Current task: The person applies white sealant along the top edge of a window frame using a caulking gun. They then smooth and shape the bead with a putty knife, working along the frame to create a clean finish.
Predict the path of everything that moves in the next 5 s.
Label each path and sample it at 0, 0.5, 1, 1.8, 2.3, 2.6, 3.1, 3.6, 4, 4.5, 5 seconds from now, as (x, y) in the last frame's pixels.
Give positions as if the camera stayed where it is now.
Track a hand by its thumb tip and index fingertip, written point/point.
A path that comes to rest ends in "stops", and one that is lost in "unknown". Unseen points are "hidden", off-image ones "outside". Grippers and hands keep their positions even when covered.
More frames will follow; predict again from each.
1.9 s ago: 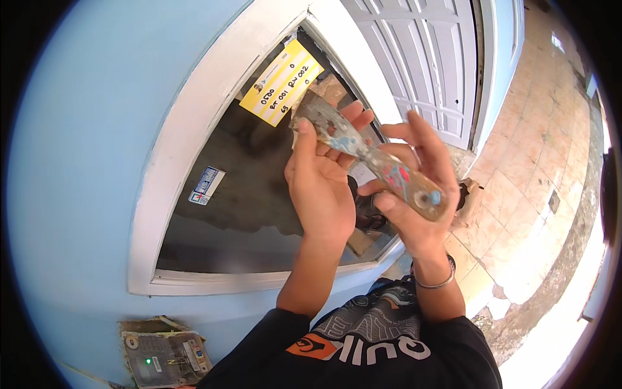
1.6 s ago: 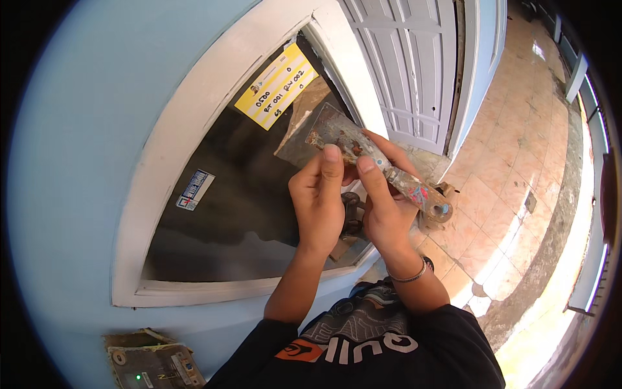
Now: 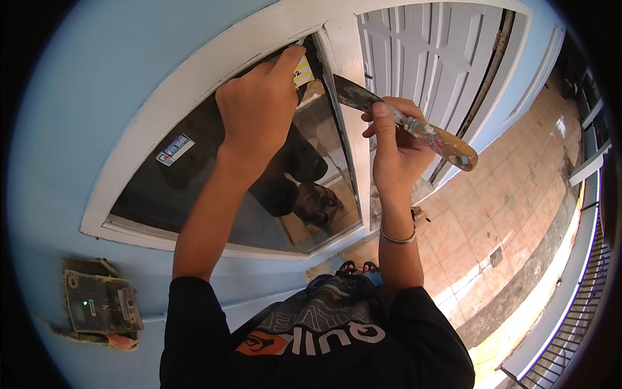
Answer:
putty knife with wooden handle: (406, 122) (390, 139) (405, 149) (408, 154) (411, 164) (408, 167) (362, 141) (322, 140) (322, 129) (311, 133) (312, 142)
yellow sticker with handwriting: (302, 73) (303, 72) (305, 71) (269, 75) (275, 67) (276, 69) (269, 82) stops
left hand: (285, 67)/(300, 50) (281, 79)/(303, 45) (283, 67)/(297, 53) (284, 89)/(294, 70) (283, 82)/(316, 60) (275, 86)/(301, 75) (250, 104)/(270, 87) (222, 171)/(217, 157) (184, 213)/(171, 206) stops
right hand: (375, 106)/(378, 104) (349, 121)/(362, 115) (368, 131)/(380, 126) (373, 139)/(384, 134) (373, 145)/(385, 140) (371, 149)/(383, 143) (339, 115)/(344, 97) (312, 114)/(317, 88) (308, 115)/(314, 83) (304, 106)/(310, 79) (300, 112)/(305, 86)

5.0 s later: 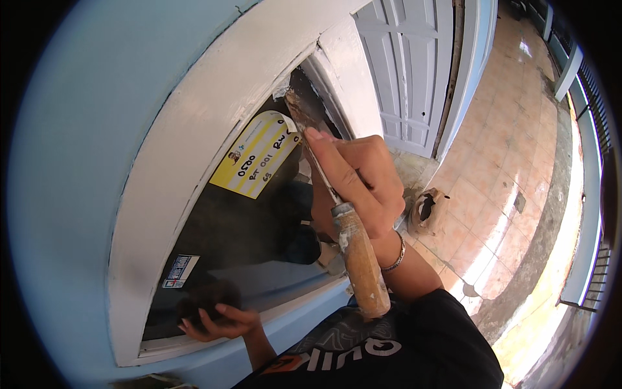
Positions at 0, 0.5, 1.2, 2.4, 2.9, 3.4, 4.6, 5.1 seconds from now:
putty knife with wooden handle: (341, 207) (354, 209) (363, 194) (395, 130) (401, 117) (405, 106) (399, 76) (404, 74)
right hand: (308, 169)/(308, 138) (318, 173)/(318, 135) (318, 164)/(314, 124) (306, 108)/(303, 95) (307, 103)/(304, 90) (309, 102)/(309, 89) (305, 95)/(318, 88) (302, 93)/(313, 94)

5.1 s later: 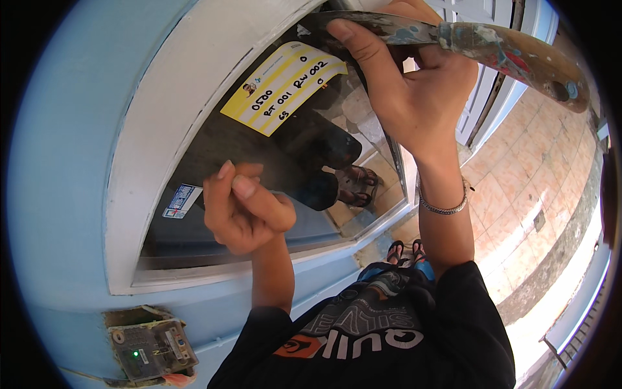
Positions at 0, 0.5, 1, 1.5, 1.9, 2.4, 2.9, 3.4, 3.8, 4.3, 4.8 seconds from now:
putty knife with wooden handle: (445, 36) (437, 61) (397, 149) (426, 123) (423, 152) (365, 129) (379, 113) (380, 111) (388, 100) (374, 123) (388, 104)
yellow sticker with handwriting: (281, 87) (281, 87) (281, 87) (292, 57) (294, 61) (292, 59) (286, 57) (289, 57) stops
left hand: (238, 177)/(215, 166) (238, 179)/(218, 167) (268, 134)/(258, 119) (308, 65)/(310, 73) (300, 73)/(304, 81) (305, 74)/(309, 87) (305, 74)/(313, 80) (304, 76)/(315, 81) (300, 76)/(309, 82) stops
right hand: (332, 36)/(344, 38) (341, 44)/(349, 41) (336, 91)/(335, 65) (344, 81)/(340, 60) (355, 78)/(352, 56) (344, 86)/(327, 40) (348, 56)/(331, 31) (350, 59)/(336, 30) (348, 54)/(335, 26) (341, 58)/(330, 34) (344, 58)/(331, 34)

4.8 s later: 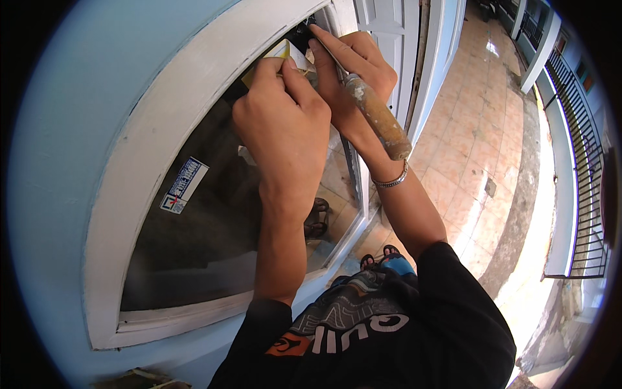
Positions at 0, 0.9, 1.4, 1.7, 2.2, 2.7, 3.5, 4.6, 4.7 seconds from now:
putty knife with wooden handle: (352, 82) (351, 77) (355, 104) (353, 100) (352, 98) (339, 103) (302, 102) (282, 97) (289, 83)
yellow sticker with handwriting: (282, 53) (282, 53) (276, 57) (277, 56) (279, 56) (281, 57) (279, 59) (277, 69) (277, 69)
left hand: (292, 64)/(291, 75) (290, 65)/(290, 74) (289, 69)/(290, 78) (292, 68)/(292, 76) (290, 68)/(291, 76) (280, 68)/(282, 76) (269, 69)/(268, 76) (206, 125)/(197, 122) (149, 210)/(145, 192)
right hand: (313, 57)/(311, 36) (315, 46)/(315, 29) (308, 73)/(305, 52) (305, 61)/(305, 41) (315, 58)/(315, 40) (304, 63)/(307, 35) (284, 74)/(299, 41) (280, 68)/(297, 30) (276, 66)/(290, 32)

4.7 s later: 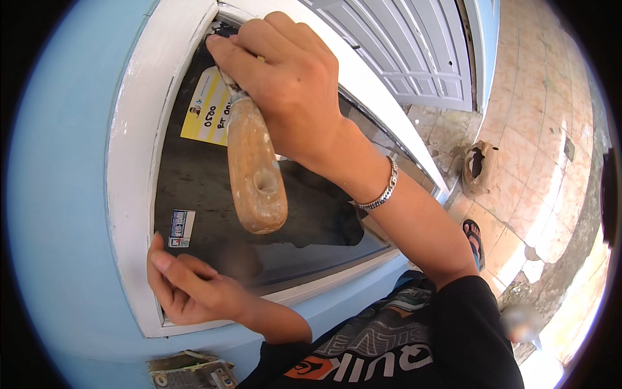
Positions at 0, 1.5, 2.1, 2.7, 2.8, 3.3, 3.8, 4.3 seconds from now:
putty knife with wooden handle: (242, 105) (459, 214) (447, 164) (360, 43) (325, 55) (320, 60) (448, 141) (373, 49)
yellow sticker with handwriting: (207, 109) (207, 109) (220, 94) (214, 100) (209, 104) (219, 102) (226, 99) (226, 99)
left hand: (154, 256)/(158, 236) (185, 305)/(180, 313) (237, 158)/(220, 132) (229, 121)/(232, 97) (225, 126)/(229, 101) (222, 142)/(217, 114) (234, 286)/(226, 284) (267, 105)/(263, 109)
right hand: (225, 91)/(209, 56) (428, 210)/(429, 205) (392, 149)/(390, 140) (282, 62)/(277, 49) (267, 71)/(260, 58) (272, 58)/(268, 40) (389, 115)/(391, 105) (304, 62)/(310, 54)

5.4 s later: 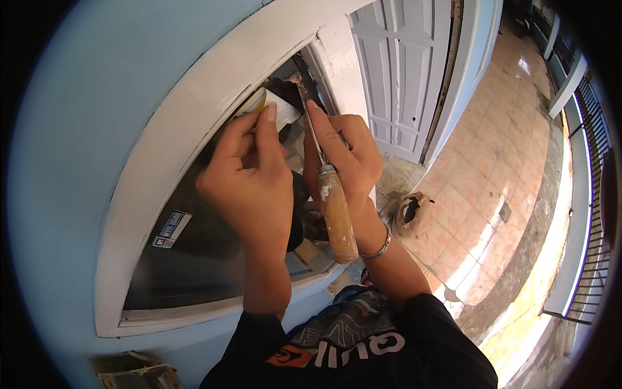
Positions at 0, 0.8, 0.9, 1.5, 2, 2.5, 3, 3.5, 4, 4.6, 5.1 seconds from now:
putty knife with wooden handle: (328, 171) (319, 170) (325, 193) (339, 173) (332, 176) (337, 176) (330, 169) (328, 170) (326, 164) (330, 180) (340, 180)
left hand: (268, 114)/(268, 118) (259, 116)/(257, 120) (258, 116)/(255, 121) (262, 111)/(261, 121) (264, 116)/(262, 121) (265, 120)/(262, 122) (265, 114)/(264, 121) stops
right hand: (312, 136)/(308, 112) (308, 150)/(314, 109) (310, 154)/(315, 113) (312, 153)/(322, 110) (317, 157)/(326, 114) (323, 137)/(325, 115) (317, 133)/(319, 106) (310, 146)/(316, 99) (306, 133)/(312, 89) (309, 134)/(309, 93) (317, 125)/(312, 107)

